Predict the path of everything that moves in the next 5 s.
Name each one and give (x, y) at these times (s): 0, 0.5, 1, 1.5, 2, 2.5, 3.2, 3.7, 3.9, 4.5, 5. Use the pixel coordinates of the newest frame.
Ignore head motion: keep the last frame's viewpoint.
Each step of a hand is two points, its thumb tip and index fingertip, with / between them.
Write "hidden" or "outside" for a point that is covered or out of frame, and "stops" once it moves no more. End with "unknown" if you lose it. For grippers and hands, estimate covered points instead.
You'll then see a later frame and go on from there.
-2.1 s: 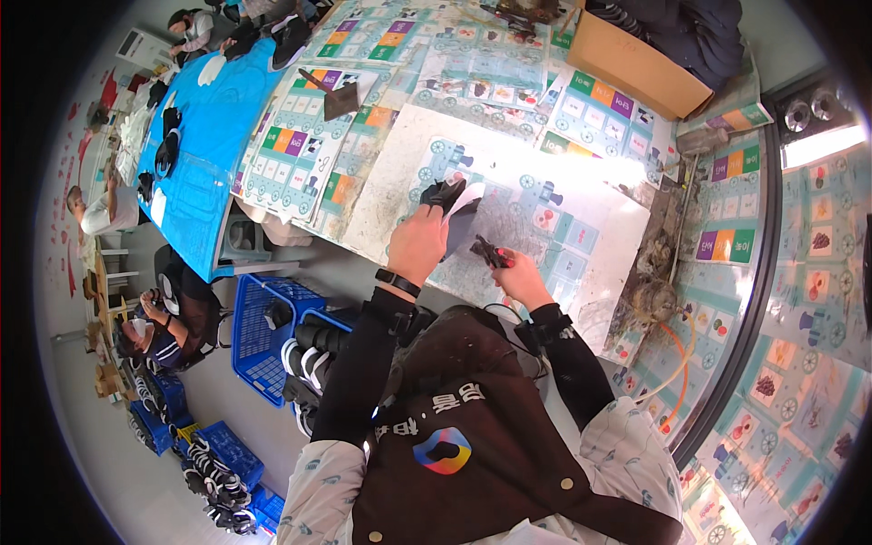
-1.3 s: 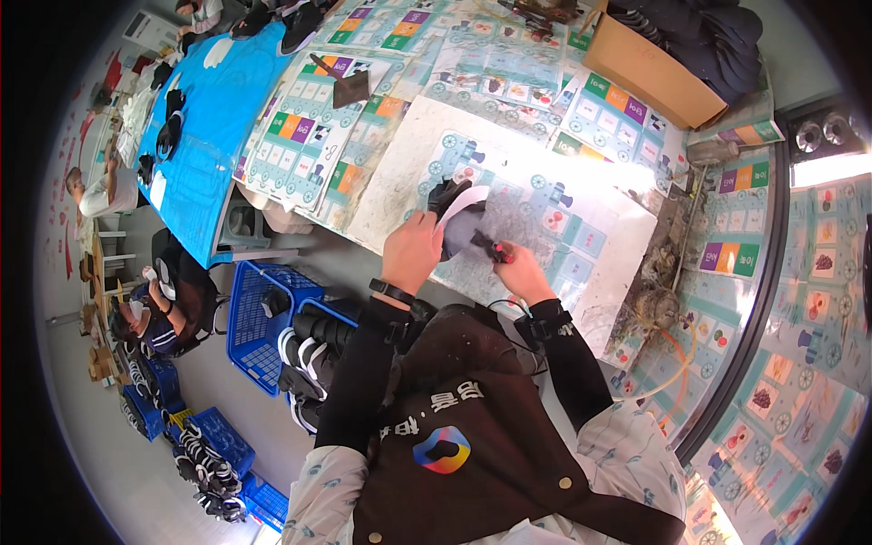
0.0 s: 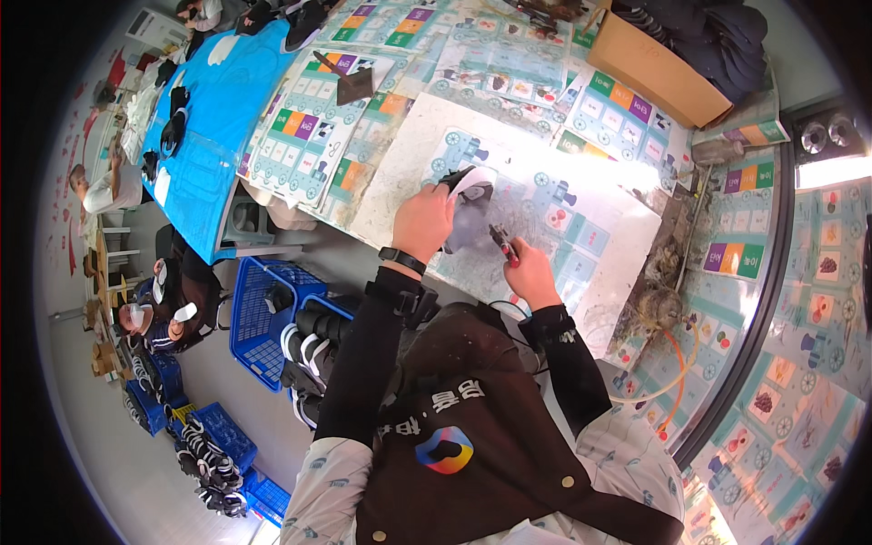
black shoe upper with white trim: (467, 202) (438, 208) (242, 212) (211, 81) stops
black and red spray gun: (504, 245) (561, 238) hidden hidden hidden hidden hidden hidden hidden hidden hidden
left hand: (454, 194)/(443, 197) (410, 234)/(407, 226) (243, 254)/(244, 245) (318, 345)/(314, 343) (383, 425)/(386, 428) (355, 386)/(363, 388) (373, 388)/(381, 390) (376, 396)/(383, 396) (383, 392)/(392, 393) (358, 399)/(364, 406) (346, 396)/(353, 399)
right hand: (512, 254)/(510, 248) (552, 249)/(553, 229) (569, 224)/(573, 211) (470, 251)/(471, 238) (394, 269)/(392, 255) (368, 271)/(367, 257) (192, 384)/(148, 353) (151, 338)/(182, 366) (240, 356)/(259, 365) (319, 353)/(331, 362) (311, 355)/(321, 361)

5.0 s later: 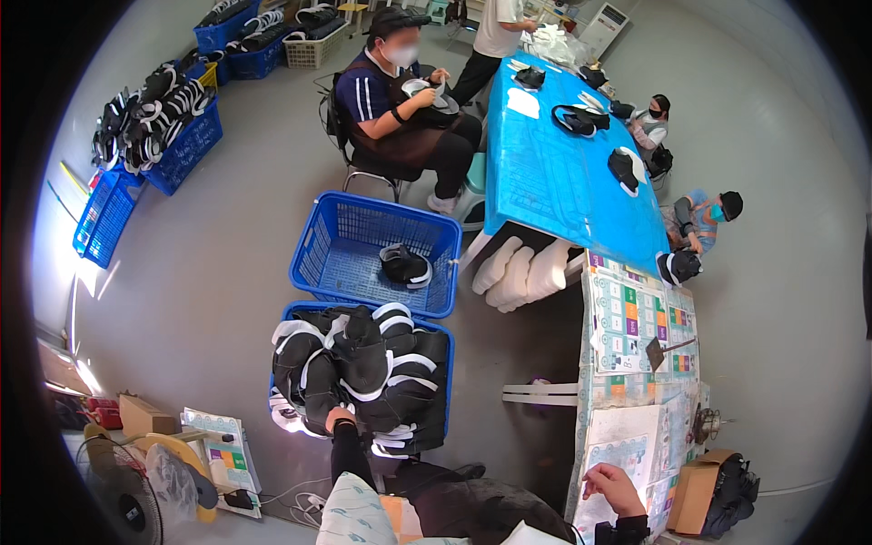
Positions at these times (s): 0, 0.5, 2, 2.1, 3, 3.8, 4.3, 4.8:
black shoe upper with white trim: (322, 392) (342, 419) (497, 444) (508, 443) (651, 484) (666, 494) (671, 501) (683, 482)
left hand: (349, 404)/(343, 410) (339, 425)/(340, 435) (457, 432)/(455, 449) (469, 432)/(465, 449) (616, 457)/(619, 430) (635, 454)/(633, 446) (637, 438)/(638, 444) (677, 450)/(676, 451)
right hand: (591, 469)/(585, 477) (642, 458)/(628, 431) unknown

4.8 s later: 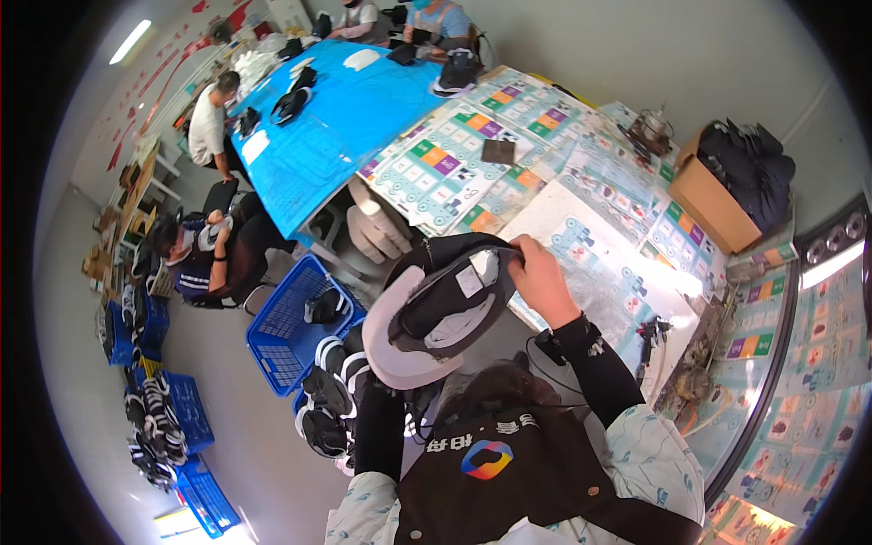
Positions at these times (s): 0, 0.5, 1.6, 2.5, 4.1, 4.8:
black and red spray gun: (651, 334) (651, 334) (650, 326) (594, 302) (586, 306) (591, 310)
black shoe upper with white trim: (439, 307) (485, 339) (540, 278) (540, 277) (532, 281) (540, 279)
left hand: (420, 275)/(446, 265) (511, 254)/(531, 261) (579, 250)/(580, 238) (581, 263)/(583, 251) (566, 270)/(569, 254) (580, 262)/(580, 250)
right hand: (516, 256)/(515, 242) (559, 281)/(561, 280) (636, 344)/(648, 336) (584, 318)/(582, 314) (582, 319)/(579, 313) (590, 320)/(589, 317)

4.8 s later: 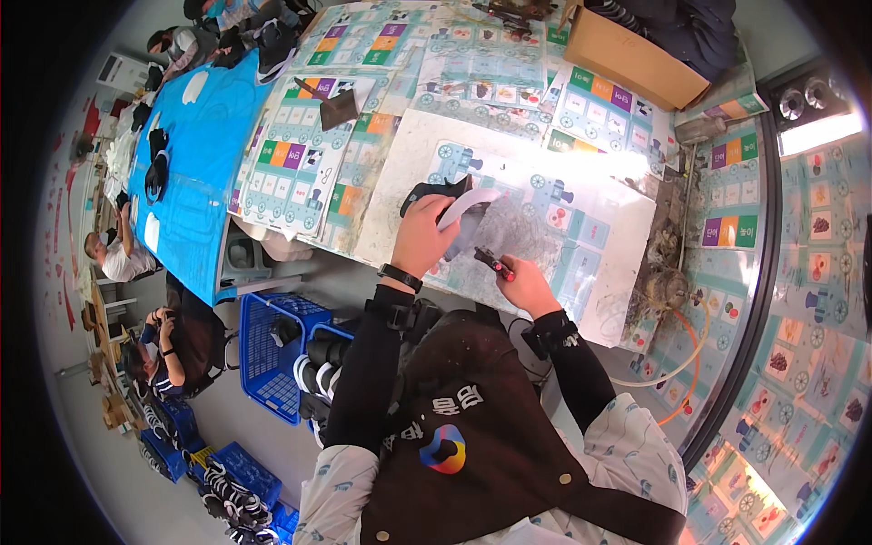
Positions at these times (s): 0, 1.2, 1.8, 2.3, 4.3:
black and red spray gun: (495, 263) (607, 232) stops
black shoe upper with white trim: (452, 213) (130, 184) stops
left hand: (453, 215)/(450, 198) (204, 316)/(185, 319) (193, 408)/(189, 412) (260, 435)/(252, 426) (264, 520)/(244, 490)
right hand: (504, 268)/(503, 263) (535, 211)/(530, 195) (433, 267)/(425, 253) (383, 419)/(362, 405) (153, 400)/(160, 428)

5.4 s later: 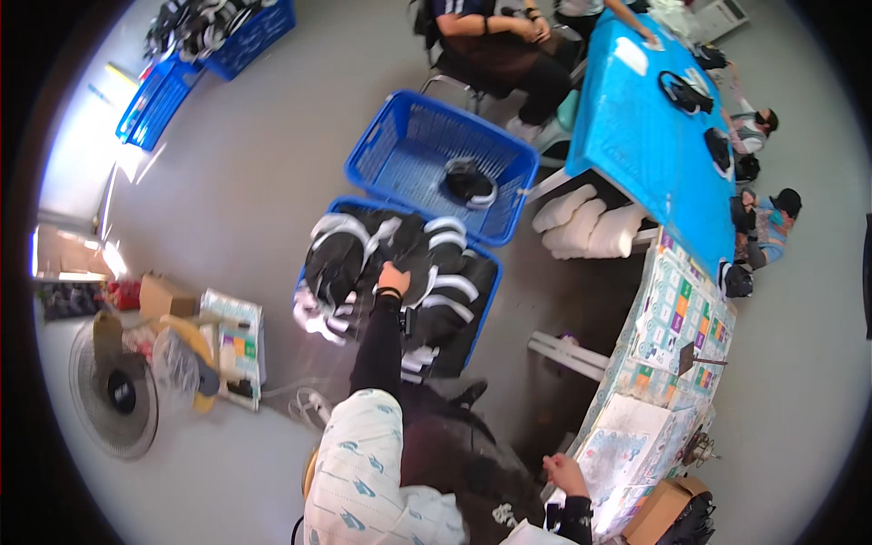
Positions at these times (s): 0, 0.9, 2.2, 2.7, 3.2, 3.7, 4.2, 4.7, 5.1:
black shoe upper with white trim: (405, 256) (474, 340) (606, 439) (612, 436) (612, 440) (624, 461) (618, 459) (622, 466) (626, 462)
left hand: (406, 273)/(390, 266) (430, 334)/(439, 327) outside (720, 525)/(773, 456) (703, 424)/(699, 422) (646, 466)/(659, 461) (652, 445)/(650, 442) (651, 454)/(658, 445) (653, 429)/(661, 415)
right hand: (544, 455)/(548, 465) (560, 429)/(581, 400) (654, 456)/(672, 443) (659, 456)/(678, 442) (661, 456)/(684, 440) (647, 468)/(675, 456) (649, 472)/(653, 469) (649, 476)/(674, 462) (668, 479)/(691, 469)

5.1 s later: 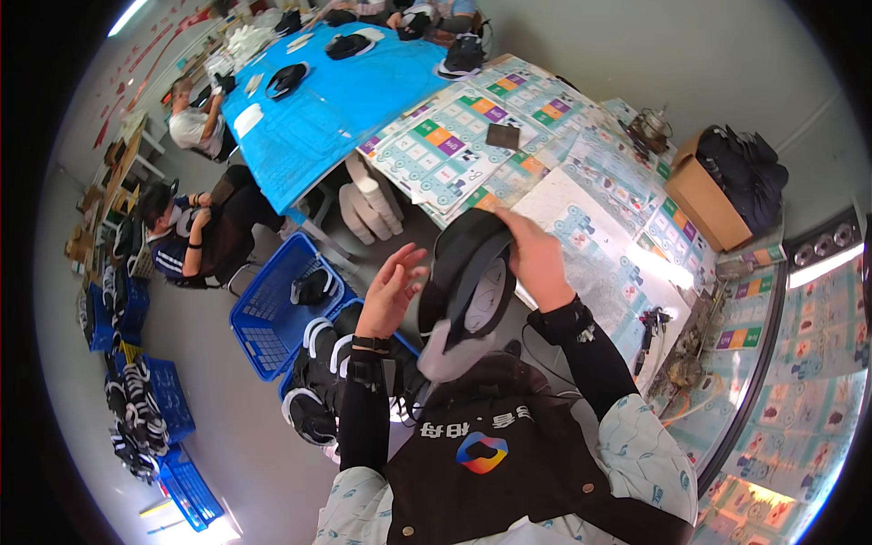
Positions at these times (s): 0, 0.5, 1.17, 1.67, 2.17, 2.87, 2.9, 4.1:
black and red spray gun: (653, 323) (653, 323) (653, 323) (653, 322) (604, 277) stops
black shoe upper with white trim: (466, 289) (486, 298) (556, 254) (595, 247) stops
left hand: (405, 264)/(412, 242) (453, 257)/(463, 251) (562, 223)/(551, 219) (589, 236)/(586, 232) (590, 238)/(583, 233) stops
right hand: (517, 240)/(502, 209) (544, 252)/(545, 242) (570, 288)/(577, 279) (644, 331)/(652, 328) (597, 290)/(594, 281) stops

